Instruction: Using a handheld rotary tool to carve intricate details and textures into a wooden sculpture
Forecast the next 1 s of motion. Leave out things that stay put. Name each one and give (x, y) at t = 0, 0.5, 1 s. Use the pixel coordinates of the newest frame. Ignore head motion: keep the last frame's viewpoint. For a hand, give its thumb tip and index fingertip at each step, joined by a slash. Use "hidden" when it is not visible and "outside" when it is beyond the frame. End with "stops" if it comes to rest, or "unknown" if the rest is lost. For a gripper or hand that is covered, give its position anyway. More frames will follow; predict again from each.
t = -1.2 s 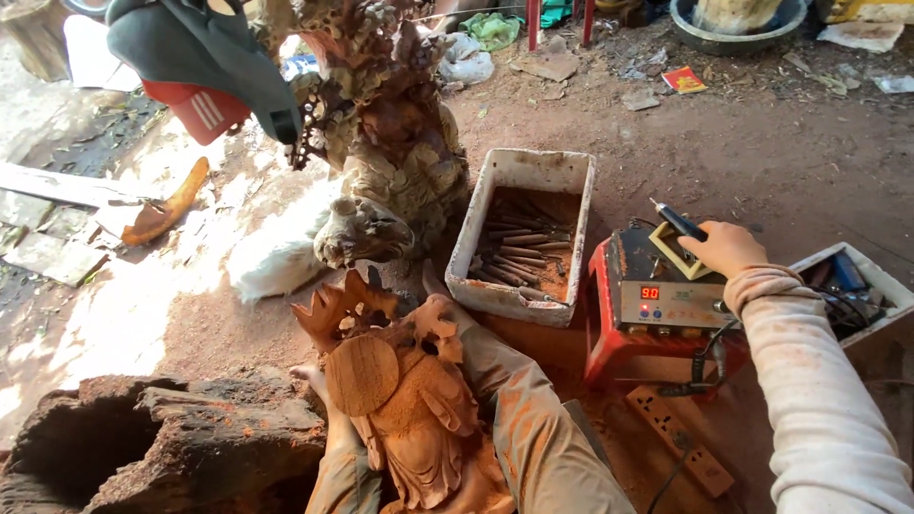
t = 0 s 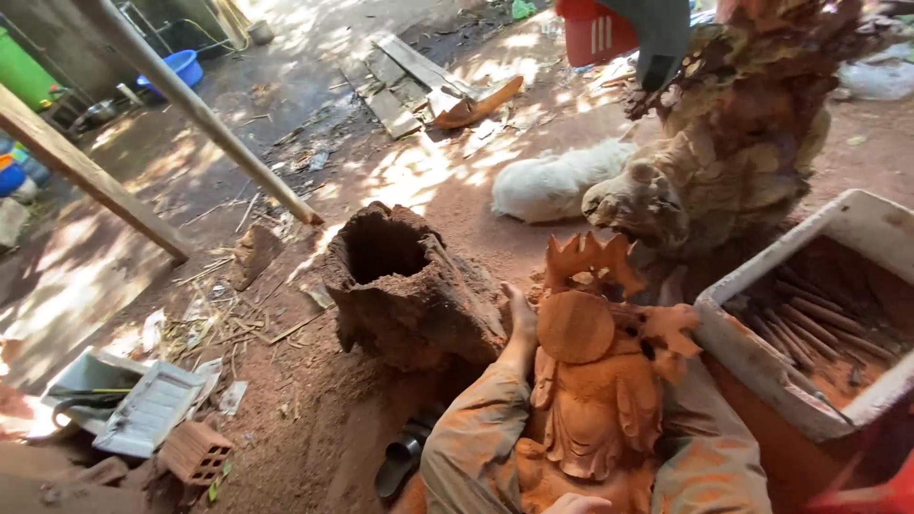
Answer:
left hand: (504, 260)/(523, 284) (605, 328)/(615, 313) (614, 312)/(626, 301)

